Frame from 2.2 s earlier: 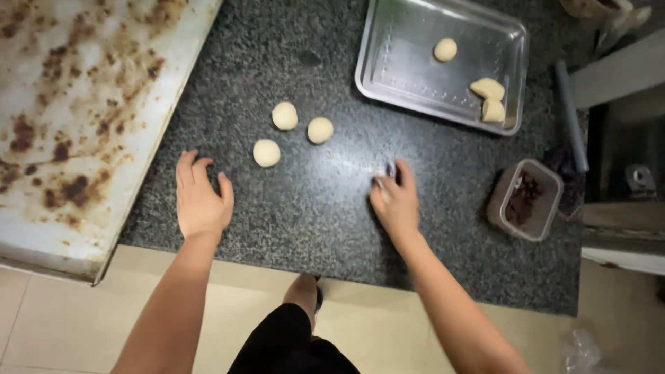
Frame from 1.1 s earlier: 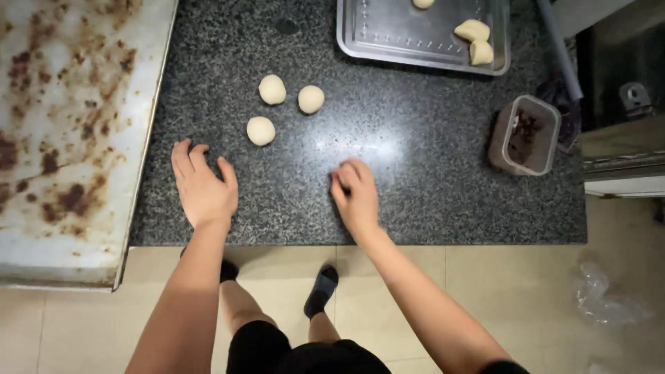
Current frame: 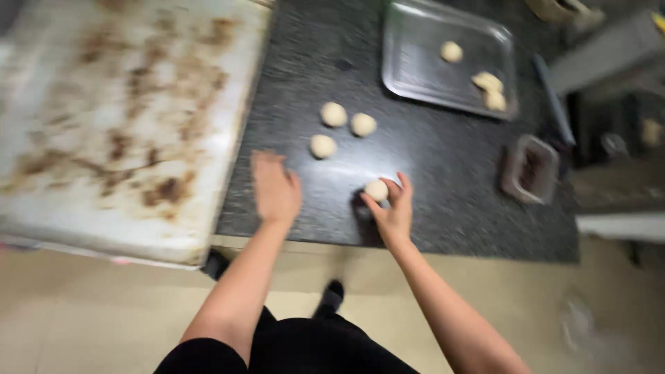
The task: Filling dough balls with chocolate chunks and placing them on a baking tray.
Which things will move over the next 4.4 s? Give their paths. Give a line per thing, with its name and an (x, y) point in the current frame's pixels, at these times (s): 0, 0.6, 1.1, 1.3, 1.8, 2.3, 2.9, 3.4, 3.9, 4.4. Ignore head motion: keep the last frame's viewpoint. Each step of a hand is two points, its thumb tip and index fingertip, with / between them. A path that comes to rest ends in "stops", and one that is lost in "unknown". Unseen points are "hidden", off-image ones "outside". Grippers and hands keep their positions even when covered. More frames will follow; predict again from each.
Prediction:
round pale dough ball: (376, 191) (129, 190) (104, 203) (104, 203) (104, 203) (104, 203) (104, 203) (104, 203) (108, 195) (100, 201)
round pale dough ball: (323, 146) (323, 146) (323, 146) (323, 146) (334, 146) (380, 152) (366, 170) (355, 186) (337, 174) (292, 167)
left hand: (290, 174)/(283, 159) (25, 239)/outside (38, 238)/(3, 214) (85, 230)/(59, 207) (251, 185)/(251, 153) (281, 197)/(280, 154) (284, 194)/(284, 156) (279, 184)/(280, 158) (125, 192)/(88, 179) (109, 202)/(65, 191)
right hand: (362, 200)/(402, 174) (102, 210)/(108, 174) (80, 228)/(74, 176) (169, 193)/(178, 163) (319, 153)/(334, 129) (370, 154)/(380, 144) (350, 178)/(347, 168) (346, 189)/(349, 172) (325, 177)/(338, 159) (285, 180)/(299, 152)

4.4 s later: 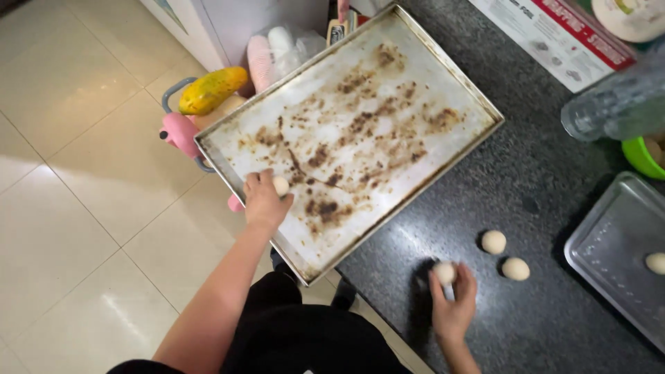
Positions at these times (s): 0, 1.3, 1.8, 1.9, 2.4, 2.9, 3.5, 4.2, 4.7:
round pale dough ball: (279, 186) (281, 175) (299, 166) stops
round pale dough ball: (445, 273) (325, 142) (334, 130) stops
round pale dough ball: (515, 269) (515, 269) (515, 269) (515, 269) (515, 269) (518, 252) hidden hidden (469, 267)
left hand: (289, 197)/(271, 171) (288, 187)/(276, 161) (351, 184)/(360, 161) (366, 191)/(380, 170) (391, 224)/(406, 205) (390, 220)/(400, 199) (408, 229)/(417, 207) (379, 231)/(383, 207) (373, 224)/(375, 201)
right hand: (431, 280)/(460, 265) (311, 149)/(330, 126) (487, 239)/(502, 227) unknown

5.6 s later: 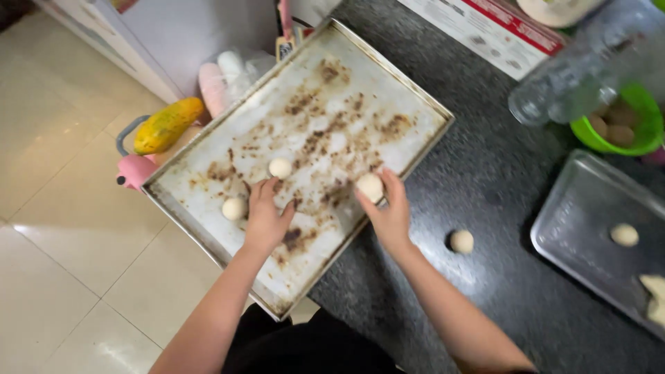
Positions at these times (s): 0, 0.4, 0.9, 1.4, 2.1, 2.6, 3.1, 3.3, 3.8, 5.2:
round pale dough ball: (279, 168) (278, 169) (287, 162) (289, 157) stops
round pale dough ball: (370, 188) (323, 125) (325, 128) stops
round pale dough ball: (461, 242) (461, 242) (461, 242) (469, 235) (443, 248) (425, 258) (409, 261) (422, 248) (405, 242) (371, 84)
left hand: (292, 207)/(278, 179) (293, 178)/(268, 156) (296, 170)/(280, 149) (317, 237)/(309, 208) (355, 272)/(353, 246) (335, 269)/(324, 243) (307, 267)/(294, 241) (301, 262)/(287, 235) (277, 240)/(260, 216) (277, 206)/(261, 180)
right hand: (357, 196)/(388, 170) (311, 133)/(324, 110) (311, 138)/(329, 109) (466, 227)/(485, 215) (438, 243)/(436, 231) (419, 253)/(420, 238) (397, 263)/(407, 243) (409, 247)/(430, 231) (391, 253)/(418, 227) (356, 91)/(376, 61)

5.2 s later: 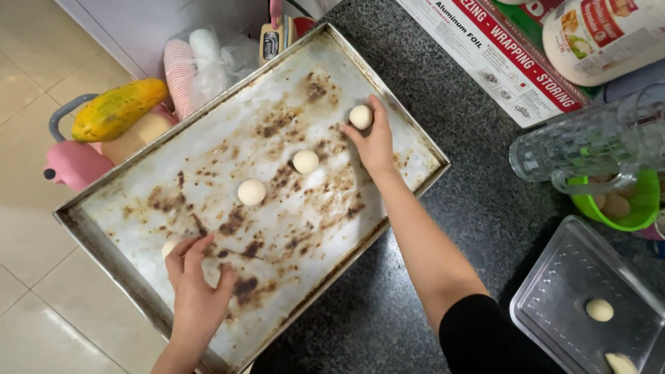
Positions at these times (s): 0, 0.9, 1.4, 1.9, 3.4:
round pale dough ball: (175, 250) (175, 250) (184, 243) (188, 238) (161, 325)
round pale dough ball: (251, 192) (251, 192) (257, 186) (252, 189) (237, 269)
round pale dough ball: (306, 161) (314, 151) (322, 149) stops
left hand: (228, 270)/(211, 237) (227, 272)/(208, 240) (200, 261)/(168, 234) (206, 249)/(178, 228) outside
right hand: (342, 129)/(371, 97) (304, 164)/(314, 136) (246, 206)/(257, 167) (240, 205)/(246, 174) (304, 311)/(271, 292)

